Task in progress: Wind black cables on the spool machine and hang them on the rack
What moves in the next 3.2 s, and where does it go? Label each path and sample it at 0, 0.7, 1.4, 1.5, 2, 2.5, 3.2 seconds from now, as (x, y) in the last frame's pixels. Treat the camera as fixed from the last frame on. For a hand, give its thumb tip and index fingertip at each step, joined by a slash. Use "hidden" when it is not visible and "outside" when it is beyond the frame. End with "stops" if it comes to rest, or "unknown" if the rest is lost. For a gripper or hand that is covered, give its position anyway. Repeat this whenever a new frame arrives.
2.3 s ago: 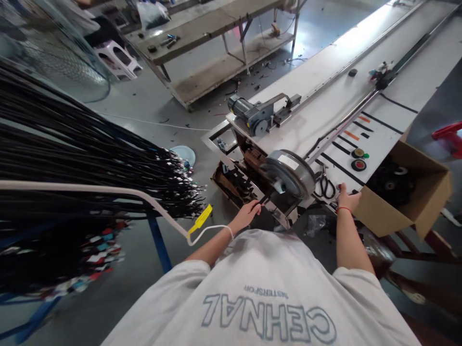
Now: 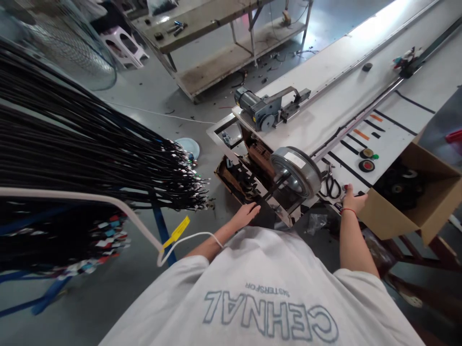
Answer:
black cable: (269, 195) (272, 194) (263, 202) (263, 203) (269, 196) (274, 187) (278, 187)
left hand: (260, 206)/(256, 214) (275, 200)/(270, 204) (251, 220)/(246, 221) (252, 220)/(248, 222) (263, 203)/(260, 210) (276, 194)/(271, 198) (275, 191)/(270, 202)

